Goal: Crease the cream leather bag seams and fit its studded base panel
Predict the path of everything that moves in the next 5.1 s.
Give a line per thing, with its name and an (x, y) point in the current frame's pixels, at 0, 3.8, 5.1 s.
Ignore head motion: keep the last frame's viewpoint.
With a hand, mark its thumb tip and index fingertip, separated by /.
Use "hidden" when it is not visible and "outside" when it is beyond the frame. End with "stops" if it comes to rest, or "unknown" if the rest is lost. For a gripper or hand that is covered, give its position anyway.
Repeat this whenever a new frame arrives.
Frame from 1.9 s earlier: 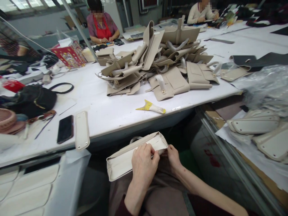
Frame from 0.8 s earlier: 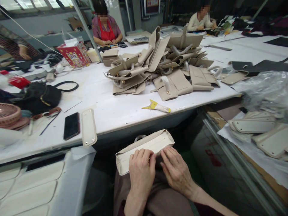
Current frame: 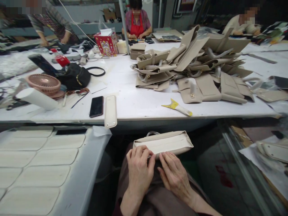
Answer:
yellow creasing tool with wrapped handle: (177, 107) (177, 107) (199, 163)
left hand: (152, 154)/(153, 156) (206, 141)/(194, 147) (192, 147)/(196, 147)
right hand: (162, 167)/(159, 156) (190, 127)/(188, 135) (197, 152)/(199, 159)

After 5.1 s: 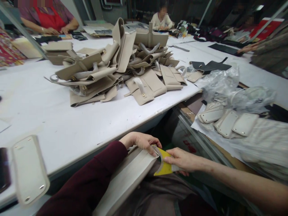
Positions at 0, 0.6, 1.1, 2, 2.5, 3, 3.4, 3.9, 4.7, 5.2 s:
cream leather handbag: (128, 179) (126, 178) (128, 175) (122, 186) (127, 180) (132, 177) (132, 178) (132, 176) (133, 174) (134, 173)
yellow creasing tool with wrapped handle: (169, 166) (165, 166) (163, 168) (156, 182) (159, 152) (141, 139) (137, 141) (152, 142) (156, 136) (154, 137)
left hand: (157, 159)/(162, 151) (157, 157)/(163, 146) (156, 158)/(163, 143) (156, 139)/(156, 130) (145, 146)/(148, 145) (144, 145)/(147, 150) (145, 146)/(145, 155) (145, 146)/(145, 149) (149, 146)/(139, 133) (148, 144)/(147, 140)
right hand: (163, 159)/(167, 163) (159, 157)/(161, 165) (156, 157)/(160, 166) (150, 167)/(151, 183) (153, 142)/(146, 148) (144, 145)/(143, 150) (149, 148)/(149, 155) (147, 143)/(148, 146) (146, 134)/(156, 132) (141, 137)/(150, 133)

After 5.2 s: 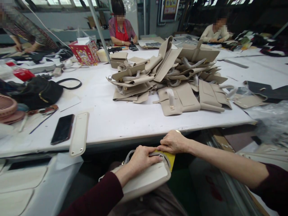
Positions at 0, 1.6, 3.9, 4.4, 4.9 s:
yellow creasing tool with wrapped handle: (170, 154) (178, 166) (98, 167) (99, 167) (102, 168)
left hand: (162, 158)/(162, 154) (157, 159)/(158, 162) unknown
right hand: (157, 148)/(167, 147) (171, 151)/(179, 168) (81, 192)/(97, 172) (82, 192)/(98, 172) (83, 191)/(100, 171)

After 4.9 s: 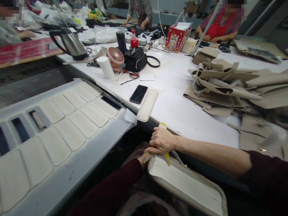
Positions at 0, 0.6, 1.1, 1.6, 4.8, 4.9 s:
yellow creasing tool with wrapped handle: (161, 147) (162, 147) (167, 149) (172, 159) (150, 193) (151, 193)
left hand: (158, 146)/(158, 149) (157, 159)/(152, 163) (157, 158)/(155, 161) (154, 154)/(159, 156) unknown
right hand: (146, 152)/(155, 147) (147, 147)/(156, 147) (150, 148)/(159, 150) (158, 150)/(167, 158) (151, 176)/(142, 178) (151, 177)/(142, 179)

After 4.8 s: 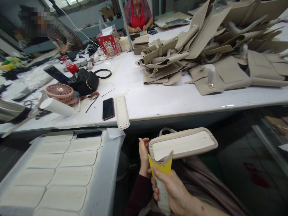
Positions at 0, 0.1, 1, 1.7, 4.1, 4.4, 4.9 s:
cream leather handbag: hidden (183, 144) (186, 144) (184, 144) (175, 137) stops
yellow creasing tool with wrapped handle: (162, 177) (162, 176) (169, 170) (193, 114) (183, 98) stops
studded cream leather base panel: hidden hidden hidden hidden outside hidden (278, 124)
right hand: (152, 165)/(151, 172) (153, 165)/(151, 173) (157, 161)/(156, 171) (186, 109)/(185, 118) unknown

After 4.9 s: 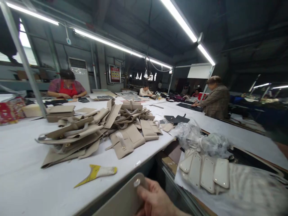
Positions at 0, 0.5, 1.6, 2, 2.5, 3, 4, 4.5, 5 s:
studded cream leather base panel: (122, 201) outside outside outside outside outside outside outside outside
right hand: (137, 188)/(130, 185) outside outside outside outside outside outside outside outside/(119, 215)

